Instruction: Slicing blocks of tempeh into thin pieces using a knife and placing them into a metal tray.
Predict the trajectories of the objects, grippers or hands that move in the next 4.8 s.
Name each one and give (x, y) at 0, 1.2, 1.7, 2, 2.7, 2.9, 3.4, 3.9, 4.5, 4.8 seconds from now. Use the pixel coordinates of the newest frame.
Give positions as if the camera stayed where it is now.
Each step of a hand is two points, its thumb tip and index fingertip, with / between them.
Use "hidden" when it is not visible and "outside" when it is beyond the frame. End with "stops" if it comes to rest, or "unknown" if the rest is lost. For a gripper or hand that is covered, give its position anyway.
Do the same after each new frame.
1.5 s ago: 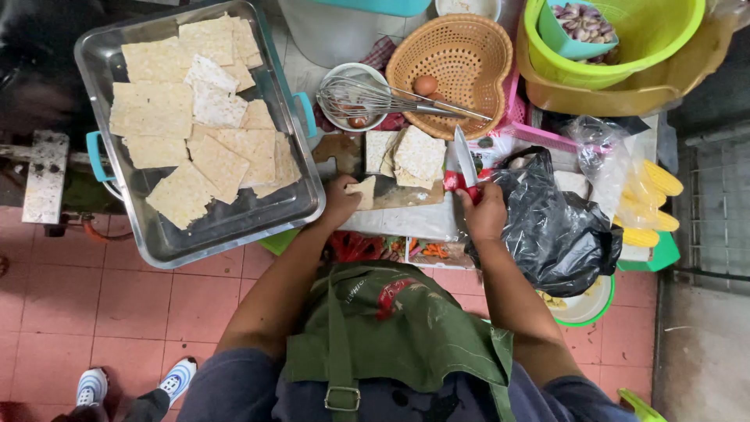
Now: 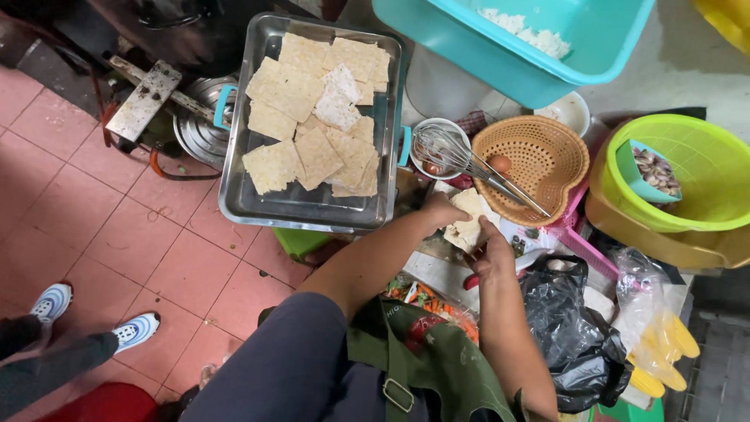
stack of tempeh slices: (466, 220) (300, 179) (302, 180) (304, 179) (323, 168) (327, 171) (309, 161) (305, 171) (337, 150) (337, 150)
white-skinned tempeh slice: hidden hidden (321, 178) (342, 160) (344, 78) (311, 75) stops
tempeh block: hidden (462, 243) (462, 243) (462, 243) (462, 243) (462, 243) (462, 243) (462, 243) (484, 232) (484, 229)
left hand: (470, 219)/(458, 209) (270, 167)/(280, 163) (269, 162)/(271, 153) (266, 157)/(275, 151) (304, 163)/(278, 121) (304, 161)/(284, 121) (249, 75)/(224, 46) (287, 198)/(289, 173) (372, 245)/(380, 227) (443, 259)/(457, 226)
right hand: (483, 217)/(476, 220) (308, 220)/(315, 141) (307, 179)/(325, 156) (338, 155)/(348, 142) (352, 68)/(366, 64) (357, 87)/(366, 69) (417, 149)/(421, 142) (322, 209)/(326, 149) (474, 249)/(496, 231) (470, 255)/(493, 228)

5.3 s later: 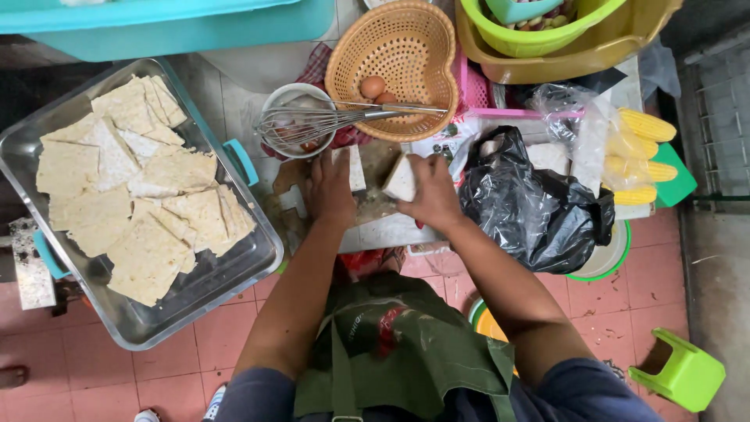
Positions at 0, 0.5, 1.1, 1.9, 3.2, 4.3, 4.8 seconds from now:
red-handled knife: hidden (412, 181) (416, 232) (391, 180) (362, 200) (357, 191) (357, 193)
tempeh block: (349, 168) (348, 174) (348, 198) (362, 196) (333, 181) (337, 186) (337, 186)
tempeh block: (401, 178) (443, 135) stops
left hand: (350, 198)/(345, 151) (338, 181)/(336, 149) (347, 218)/(332, 168) (372, 210)/(338, 152) (333, 171)/(312, 165) stops
right hand: (400, 205)/(410, 155) (415, 197)/(430, 186) (410, 245)/(411, 224) (386, 208)/(385, 197) (375, 227)/(383, 225) (369, 217)/(374, 212) (373, 220)/(376, 214)

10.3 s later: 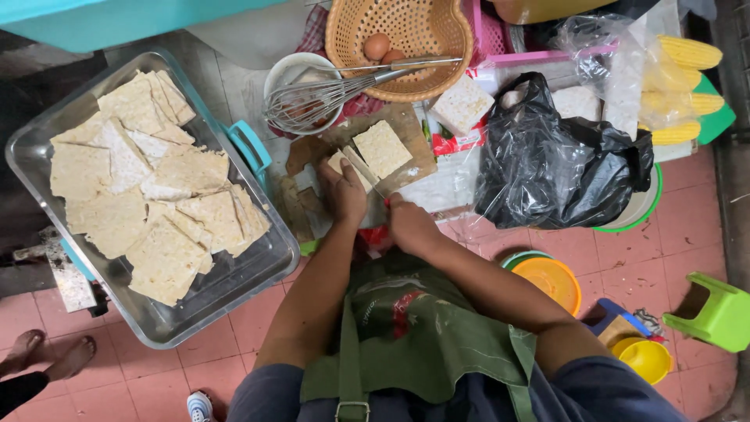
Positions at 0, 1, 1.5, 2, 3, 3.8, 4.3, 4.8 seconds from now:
red-handled knife: (374, 189) (374, 187) (371, 188) (371, 187) (373, 187) (371, 193) (365, 183) (390, 162)
right hand: (393, 214)/(395, 204) (386, 208)/(398, 205) (387, 213)/(399, 210) (386, 211)/(395, 205) (389, 218)/(393, 210) (383, 216)/(395, 210) (381, 207)/(383, 200) (387, 191)/(402, 181)

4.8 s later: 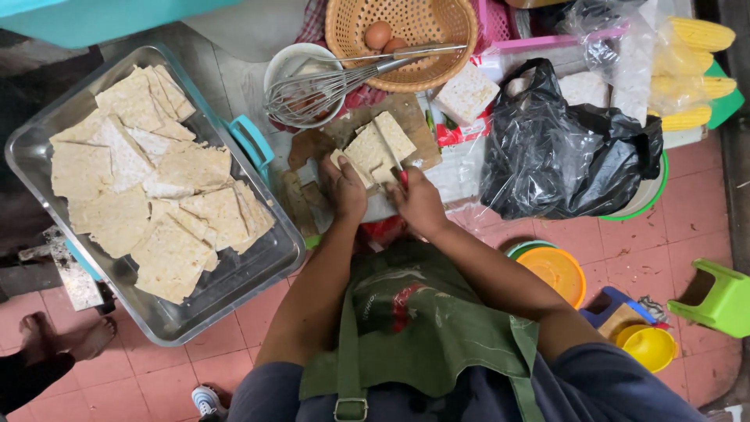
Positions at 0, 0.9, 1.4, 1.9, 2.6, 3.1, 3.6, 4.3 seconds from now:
red-handled knife: (393, 157) (378, 192) (373, 191) (372, 188) (376, 188) (378, 188) (374, 189) (368, 185)
small tempeh strip: (384, 175) (437, 138) stops
right hand: (390, 186)/(405, 176) (391, 212)/(403, 209) (388, 214)/(395, 209) (390, 213)/(395, 206) (392, 213)/(395, 208) (389, 210)/(400, 208) (384, 209)/(396, 208) (385, 210)/(392, 205)

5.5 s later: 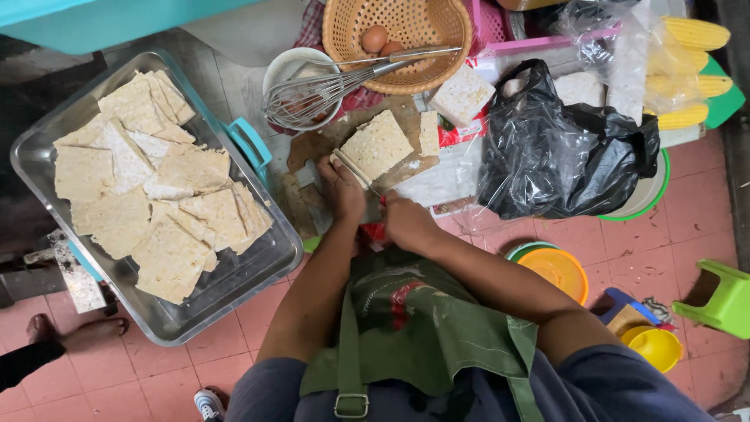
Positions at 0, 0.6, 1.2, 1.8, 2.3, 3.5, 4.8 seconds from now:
red-handled knife: (368, 186) (366, 190) (376, 192) (384, 140) (395, 130) (372, 186) (370, 154)
tempeh block: (348, 170) (346, 172) (352, 175) (368, 187) (382, 172) (354, 177) (362, 186)
left hand: (338, 160)/(330, 155) (338, 163)/(332, 159) (343, 165)/(335, 155) (367, 193)/(354, 161) (396, 199)/(372, 169) (349, 173)/(332, 163) (356, 185)/(359, 187)
right hand: (383, 210)/(390, 205) (384, 211)/(386, 201) (391, 212)/(394, 208) (386, 190)/(392, 163) (384, 184)/(397, 172) (389, 214)/(398, 205) (378, 195)/(384, 180)

